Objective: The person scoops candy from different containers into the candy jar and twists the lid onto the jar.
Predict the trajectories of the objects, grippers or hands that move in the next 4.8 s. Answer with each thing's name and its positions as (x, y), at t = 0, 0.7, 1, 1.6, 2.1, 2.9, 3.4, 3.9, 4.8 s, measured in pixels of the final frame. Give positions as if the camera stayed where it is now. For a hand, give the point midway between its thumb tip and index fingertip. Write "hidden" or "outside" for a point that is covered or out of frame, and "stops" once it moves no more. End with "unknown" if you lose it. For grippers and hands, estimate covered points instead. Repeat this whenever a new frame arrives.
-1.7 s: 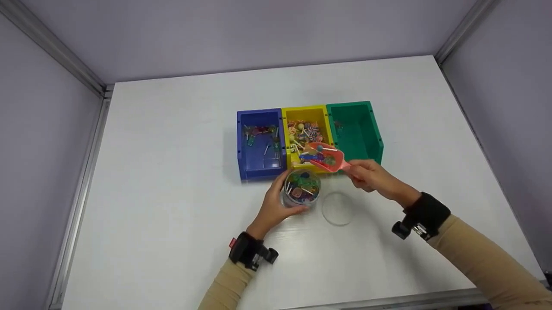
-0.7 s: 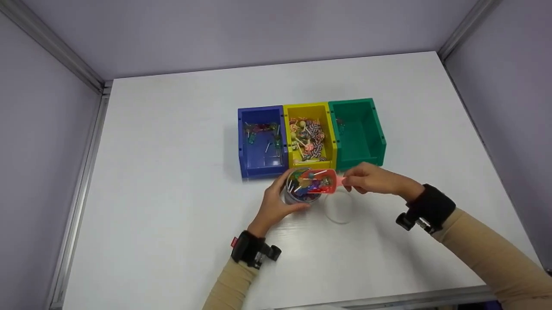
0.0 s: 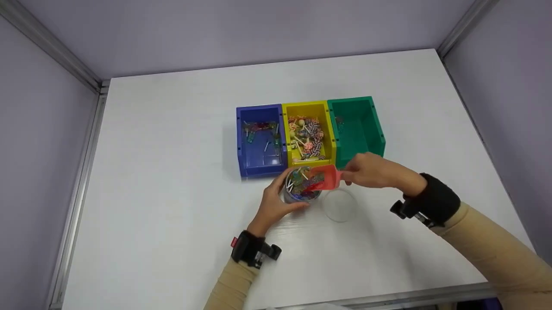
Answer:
red plastic scoop: (327, 177) (328, 161) (322, 152) (319, 170) (322, 180) (323, 181) (330, 175) (359, 149) (361, 148)
right hand: (341, 179) (344, 166) (339, 163) (338, 177) (341, 186) (342, 182) (352, 179) (374, 165) (365, 163)

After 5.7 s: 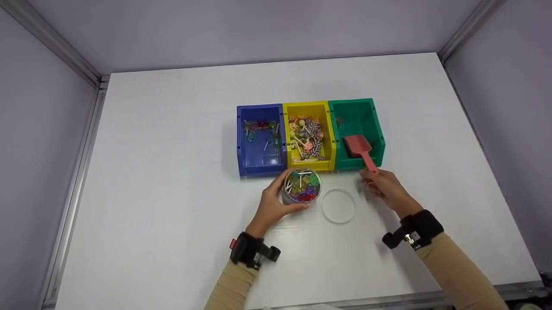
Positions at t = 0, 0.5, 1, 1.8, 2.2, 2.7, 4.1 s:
clear round jar lid: (338, 207) (338, 207) (337, 206) (336, 206) (336, 206) (341, 196) (314, 179)
right hand: (360, 174) (347, 200) (336, 203) (329, 207) (330, 206) (333, 191) (319, 179)

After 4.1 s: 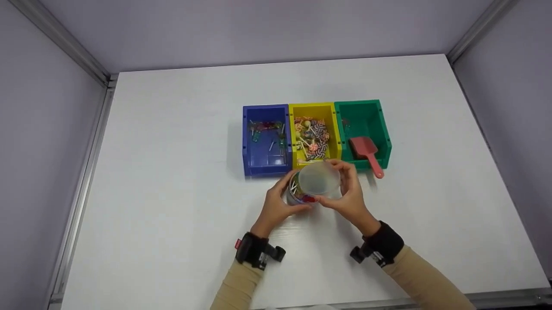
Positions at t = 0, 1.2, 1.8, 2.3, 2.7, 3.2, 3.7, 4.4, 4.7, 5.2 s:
clear round jar lid: (319, 180) (308, 185) stops
right hand: (324, 180) (308, 184) (309, 186) (307, 183) (302, 190) (303, 189) (300, 185) (302, 190) (300, 189) (301, 182)

